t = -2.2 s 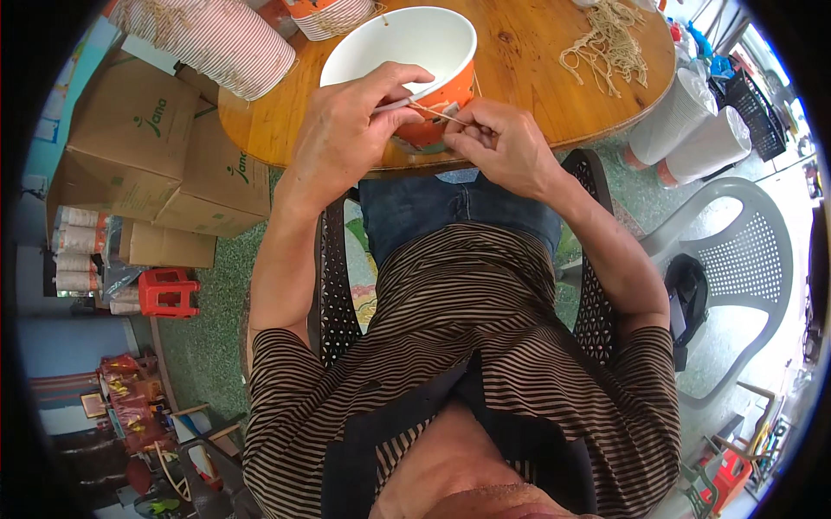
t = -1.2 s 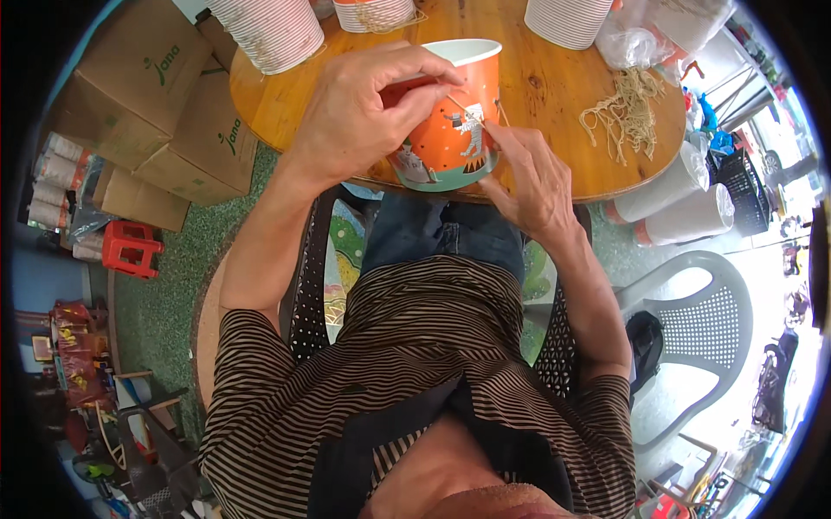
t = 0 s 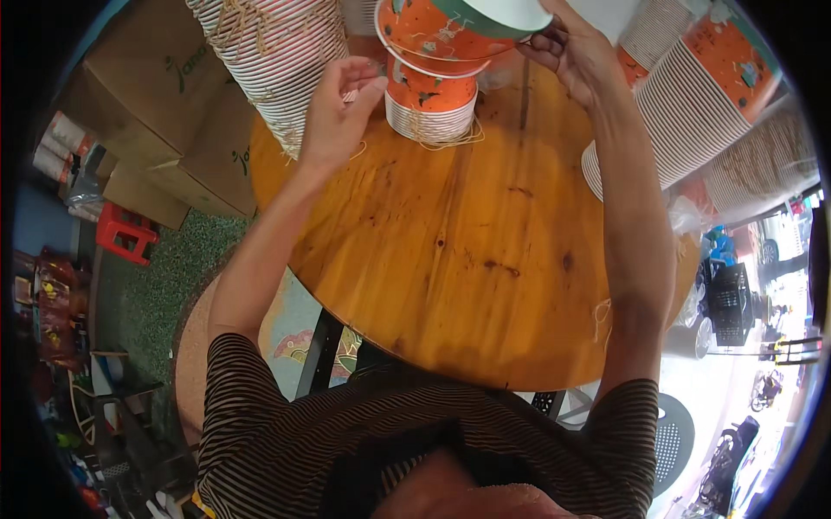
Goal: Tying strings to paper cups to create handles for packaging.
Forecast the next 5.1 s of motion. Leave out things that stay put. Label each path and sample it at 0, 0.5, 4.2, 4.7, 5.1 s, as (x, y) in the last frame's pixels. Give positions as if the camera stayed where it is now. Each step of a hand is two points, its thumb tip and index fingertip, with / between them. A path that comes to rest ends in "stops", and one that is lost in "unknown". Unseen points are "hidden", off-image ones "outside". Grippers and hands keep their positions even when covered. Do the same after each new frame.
orange paper cup: (452, 29) (454, 39) (423, 50) stops
orange paper cup: hidden hidden hidden (533, 303) (533, 333)
left hand: (382, 81)/(370, 63) (408, 98)/(389, 67) (760, 199)/(761, 144) (509, 317)/(520, 308) (492, 346)/(514, 343)
right hand: outside/(530, 10) outside/(507, 4) unknown

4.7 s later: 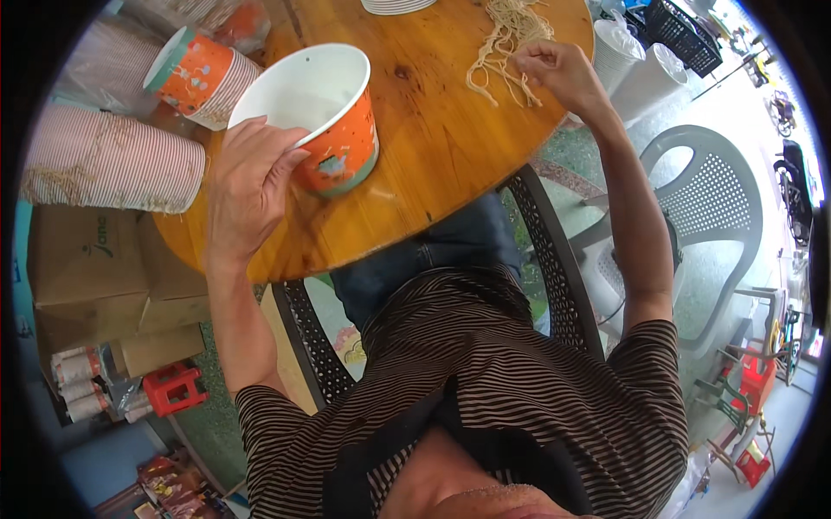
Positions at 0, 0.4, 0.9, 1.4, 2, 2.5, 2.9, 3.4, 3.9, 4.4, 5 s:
orange paper cup: (316, 119) (325, 137) (320, 161) (320, 161) (320, 161) (320, 161) (302, 151) (293, 217) (296, 224) stops
piece of tan twine: hidden hidden (479, 88) (466, 143) (458, 167) (454, 168) (421, 156) (430, 174) (445, 161) (443, 160) (432, 172)
left hand: (305, 149)/(302, 134) (313, 185)/(302, 160) (371, 260)/(367, 242) (420, 221)/(435, 208) (399, 219)/(409, 214) (401, 227)/(400, 217) (299, 193)/(295, 172) (337, 243)/(319, 216) (345, 243)/(330, 220) stops
right hand: (519, 56)/(519, 56) (490, 75)/(485, 65) (486, 68)/(486, 64) (441, 202)/(443, 193) (432, 226)/(427, 211) (426, 225)/(420, 223) (366, 223)/(364, 220) (380, 234)/(380, 229) (380, 225)/(380, 222) stops

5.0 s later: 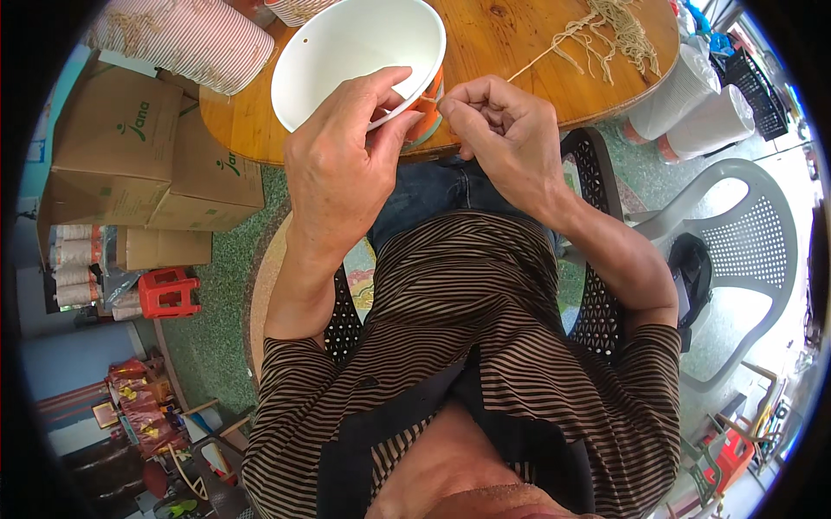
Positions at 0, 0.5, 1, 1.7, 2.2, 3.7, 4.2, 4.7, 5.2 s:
orange paper cup: (366, 67) (367, 68) (367, 71) (366, 80) (366, 77) (351, 90) (339, 88) stops
piece of tan twine: (522, 71) (519, 70) (519, 71) (530, 70) (529, 67) (509, 50) (502, 52) (463, 69) (442, 68)
left hand: (416, 114)/(412, 71) (416, 118)/(412, 68) (420, 120)/(413, 70) (404, 92)/(426, 77) (409, 85)/(411, 80) (387, 67)/(381, 62) (360, 49)/(372, 61) (401, 60)/(396, 70) (395, 66)/(390, 73)
right hand: (448, 107)/(448, 110) (443, 112)/(440, 112) (439, 109)/(437, 109) (443, 106)/(442, 108) (437, 107)/(435, 97) (391, 81)/(389, 86) (384, 87)/(384, 80) (412, 86)/(413, 73) (471, 42)/(471, 48)

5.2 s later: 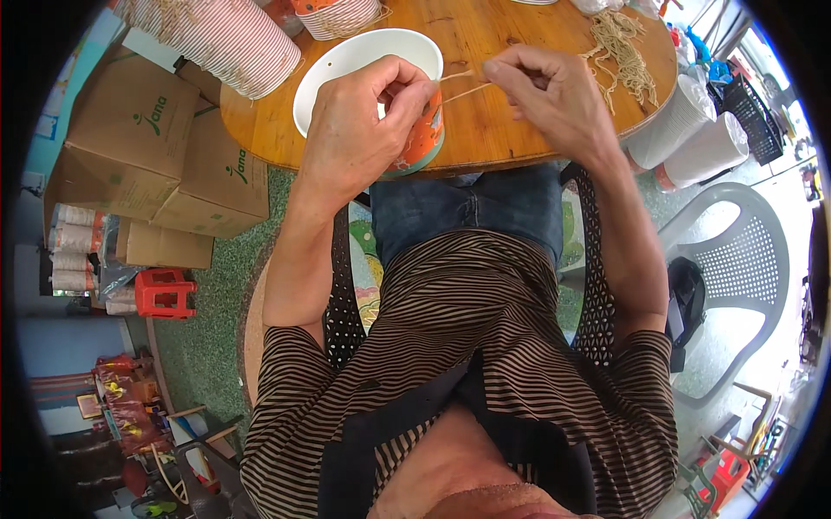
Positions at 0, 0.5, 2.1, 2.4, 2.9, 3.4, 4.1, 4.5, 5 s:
piece of tan twine: (467, 91) (491, 130) (439, 102) (433, 101) (431, 101) (449, 104) (441, 105) (446, 102) (448, 102)
left hand: (429, 86)/(422, 92) (448, 106)/(447, 102) (426, 106)/(433, 84) (437, 119)/(436, 88) (425, 106)/(428, 90) (418, 102)/(418, 98) (412, 99)/(412, 96) (410, 98)/(413, 93) (409, 92)/(412, 87)
right hand: (494, 70)/(492, 75) (512, 61)/(491, 57) (442, 114)/(455, 130) (444, 107)/(456, 131) (453, 100)/(439, 113) (430, 116)/(432, 111) (424, 119)/(426, 119) (432, 107)/(430, 101) (431, 109)/(431, 98)

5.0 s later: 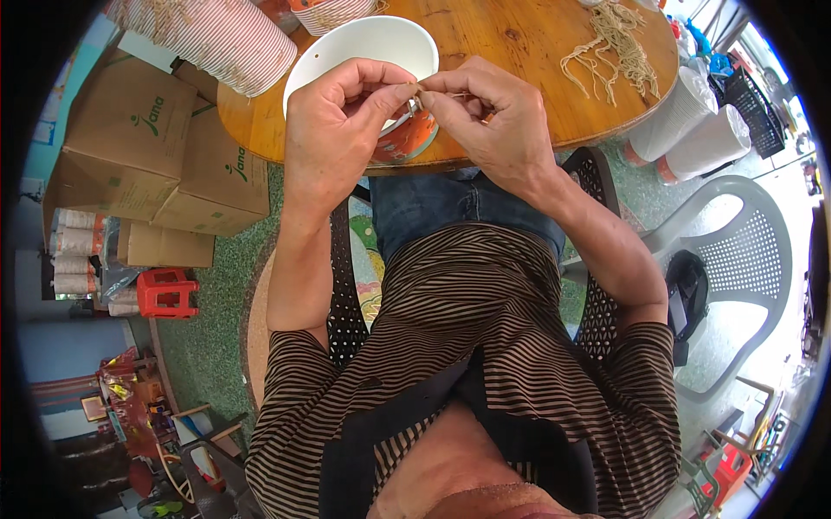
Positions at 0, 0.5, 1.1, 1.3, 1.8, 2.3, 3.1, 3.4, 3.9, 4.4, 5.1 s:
piece of tan twine: (448, 95) (453, 96) (450, 99) (451, 99) (449, 100) (438, 107) (439, 108) (440, 109) (421, 105) (419, 106) (430, 94)
left hand: (408, 85)/(411, 80) (411, 91)/(411, 85) (405, 88)/(403, 81) (406, 93)/(406, 83) (405, 101)/(405, 106) (403, 91)/(405, 100) (408, 94)/(406, 97) (411, 95)/(408, 101) (404, 96)/(401, 98) (392, 91)/(395, 101) (395, 89)/(392, 97)
right hand: (430, 102)/(430, 91) (438, 101)/(435, 94) (430, 106)/(434, 98) (429, 106)/(434, 98) (433, 107)/(435, 100) (436, 112)/(431, 102) (426, 118)/(437, 104) (430, 116)/(437, 103) (437, 106)/(437, 99) (437, 111)/(440, 107) (459, 90)/(461, 88)

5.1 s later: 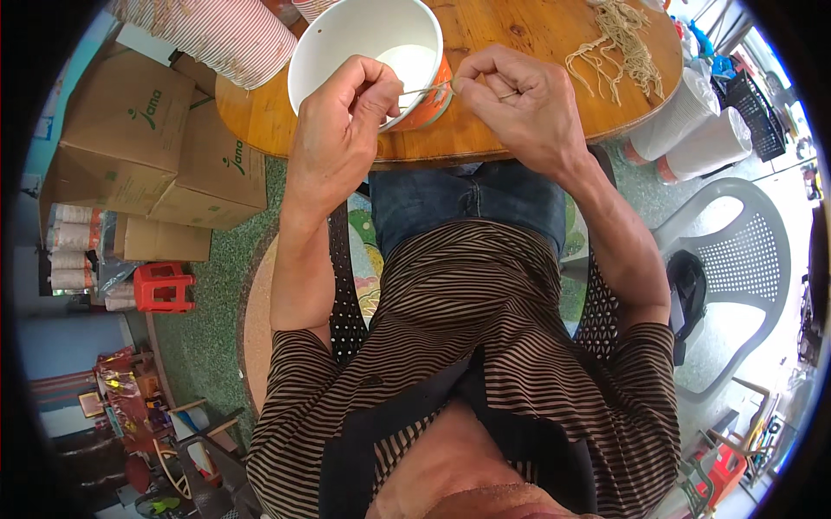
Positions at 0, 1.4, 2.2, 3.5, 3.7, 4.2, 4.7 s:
orange paper cup: (371, 64) (403, 63) (382, 65) (397, 62) (424, 68) (411, 66) (426, 69)
piece of tan twine: (435, 88) (428, 101) (450, 113) (491, 66) (499, 77) (501, 73) (490, 119)
left hand: (399, 83)/(396, 90) (400, 62)/(395, 32) (374, 90)/(374, 74) (352, 107)/(365, 91) (351, 110)/(370, 101) (330, 105)/(352, 94) (342, 103)/(378, 77)
right hand: (464, 85)/(467, 83) (485, 147)/(479, 140) (498, 123)/(486, 124) (570, 72)/(556, 47) (560, 68)/(549, 49) (592, 56)/(572, 45) (564, 60)/(542, 53)

